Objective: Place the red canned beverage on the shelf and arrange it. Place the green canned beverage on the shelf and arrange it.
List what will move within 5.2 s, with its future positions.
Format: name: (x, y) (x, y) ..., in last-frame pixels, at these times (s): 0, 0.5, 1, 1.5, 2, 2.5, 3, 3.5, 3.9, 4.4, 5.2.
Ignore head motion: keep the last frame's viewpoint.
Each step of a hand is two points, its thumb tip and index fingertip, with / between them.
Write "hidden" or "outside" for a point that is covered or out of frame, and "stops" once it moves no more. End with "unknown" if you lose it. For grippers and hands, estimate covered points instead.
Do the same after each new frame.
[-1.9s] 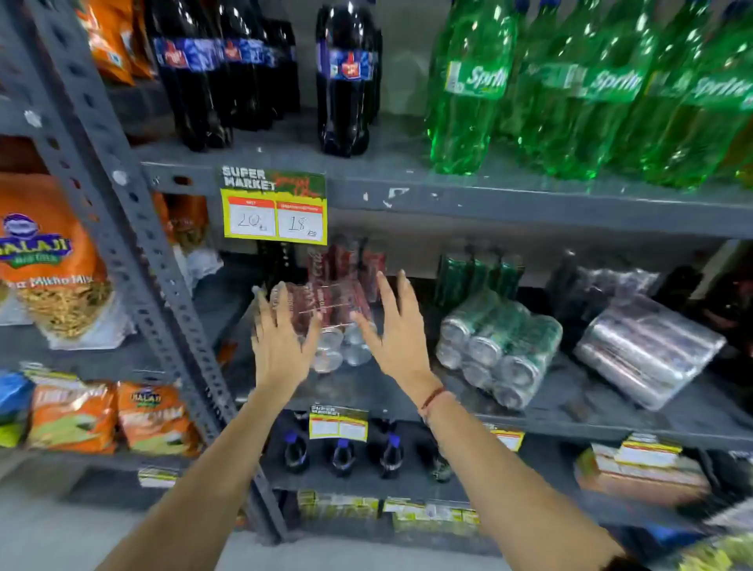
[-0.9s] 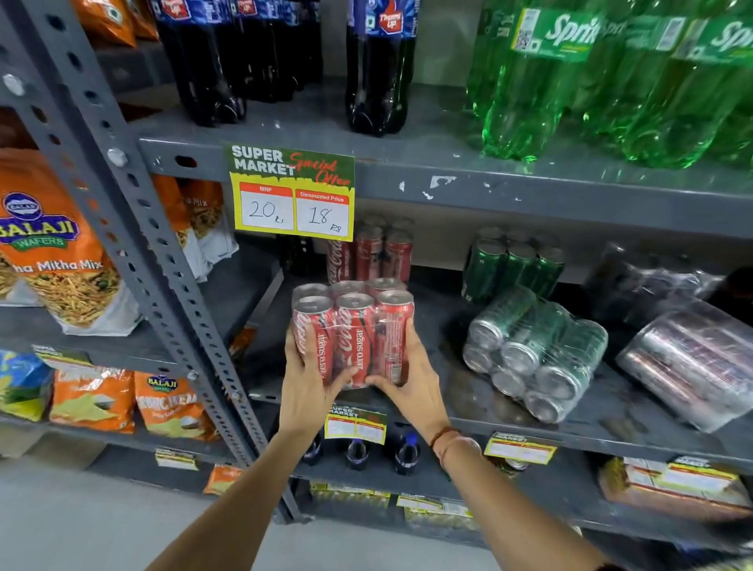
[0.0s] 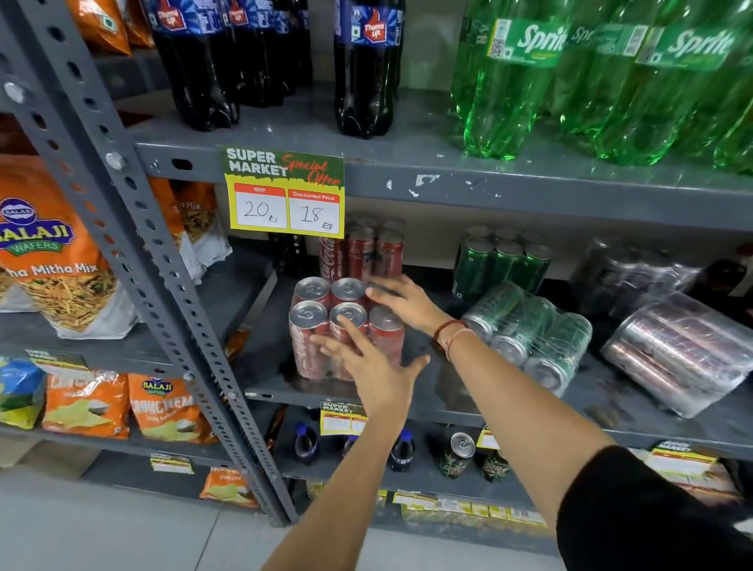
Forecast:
red Coca-Cola can six-pack: (346, 327) (353, 313) (345, 310) (349, 317) (323, 322) stops
left hand: (434, 356)/(340, 317) (331, 355)/(332, 270) (386, 338)/(319, 296) (313, 336)/(321, 275) (383, 344)/(352, 262) (539, 329)/(504, 286) (530, 342)/(495, 283) (530, 374)/(485, 309) (552, 376)/(486, 317) (529, 314)/(494, 277) (558, 357)/(492, 290)
right hand: (367, 292)/(369, 280) (348, 338)/(371, 306) (350, 298)/(360, 261) (348, 335)/(383, 285) (445, 305)/(486, 271) (540, 321)/(593, 317) (542, 331)/(565, 318) (534, 359)/(556, 320) (572, 326)/(588, 294) (553, 323)/(565, 299) (549, 315)/(556, 290)

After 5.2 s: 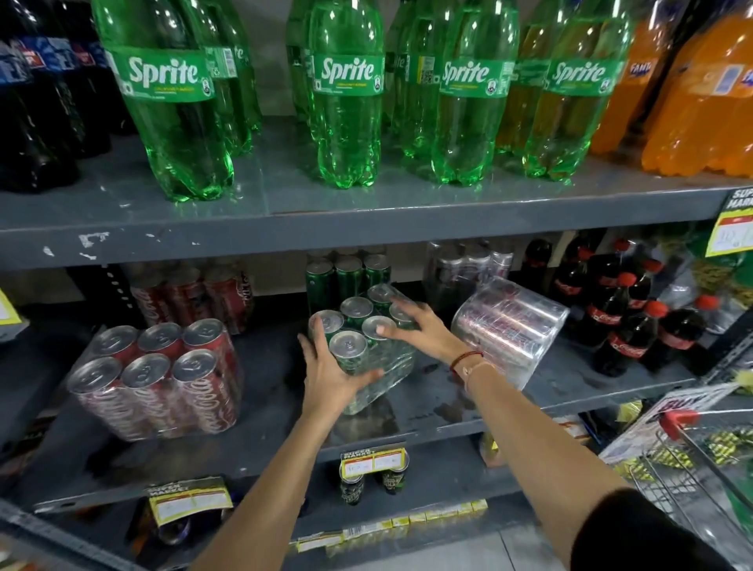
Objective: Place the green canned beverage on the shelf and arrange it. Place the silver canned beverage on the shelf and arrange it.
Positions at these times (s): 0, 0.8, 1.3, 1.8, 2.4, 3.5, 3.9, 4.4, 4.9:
green can six-pack: (362, 346) (354, 359) (348, 357) stops
silver Diet Coke can six-pack: (509, 330) (509, 330) (496, 332) (495, 333) (517, 335) (517, 336) (497, 341) (498, 339) (500, 330)
left hand: (388, 371)/(322, 315) (336, 387)/(320, 314) (505, 337)/(449, 286) (543, 330)/(458, 303) (540, 379)/(504, 302) (544, 322)/(493, 302) (493, 299)/(481, 282) (585, 348)/(473, 328) (516, 352)/(468, 294)
right hand: (377, 329)/(388, 300) (359, 347)/(388, 320) (509, 302)/(529, 276) (517, 319)/(513, 284) (534, 351)/(579, 311) (557, 312)/(558, 291) (521, 345)/(547, 322) (506, 295)/(497, 272) (523, 307)/(532, 283)

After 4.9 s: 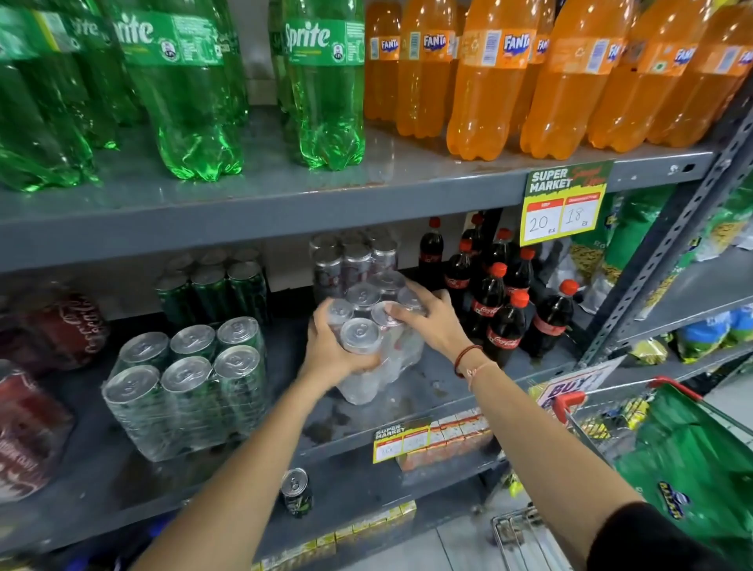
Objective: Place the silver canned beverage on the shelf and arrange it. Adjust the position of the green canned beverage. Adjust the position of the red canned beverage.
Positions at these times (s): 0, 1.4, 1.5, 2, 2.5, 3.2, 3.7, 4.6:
green can six-pack: (188, 386) (188, 386) (188, 386) (188, 386) (188, 386) (195, 387) (201, 413) (187, 418)
silver Diet Coke can six-pack: (374, 334) (392, 360) (393, 359) (392, 359) (400, 357) stops
left hand: (380, 358)/(333, 299) (376, 398)/(357, 314) (377, 396)/(357, 313) (380, 397)/(355, 311) (293, 372)/(246, 291) (175, 428)/(132, 349) (177, 457)/(135, 367) (74, 453)/(11, 378)
right hand: (389, 308)/(405, 280) (409, 343)/(435, 310) (408, 341)/(433, 308) (409, 342)/(433, 307) (348, 339)/(390, 289) (208, 425)/(234, 332) (226, 443)/(244, 348) (122, 417)/(191, 316)

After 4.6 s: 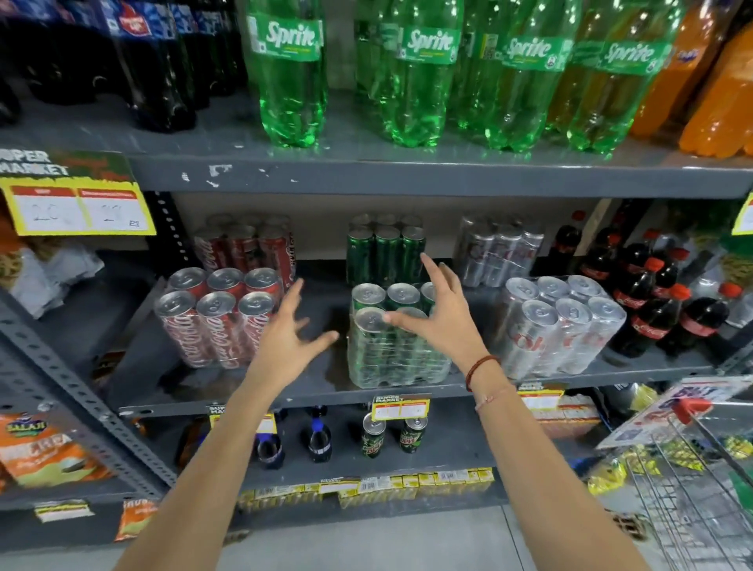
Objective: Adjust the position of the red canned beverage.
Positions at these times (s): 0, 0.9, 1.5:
red Coca-Cola can six-pack: (220, 316) (250, 320) (246, 334)
left hand: (338, 334)/(299, 276) (207, 340)/(178, 283) (201, 363)/(167, 305)
right hand: (383, 313)/(421, 253) (222, 338)/(249, 282) (222, 361)/(245, 297)

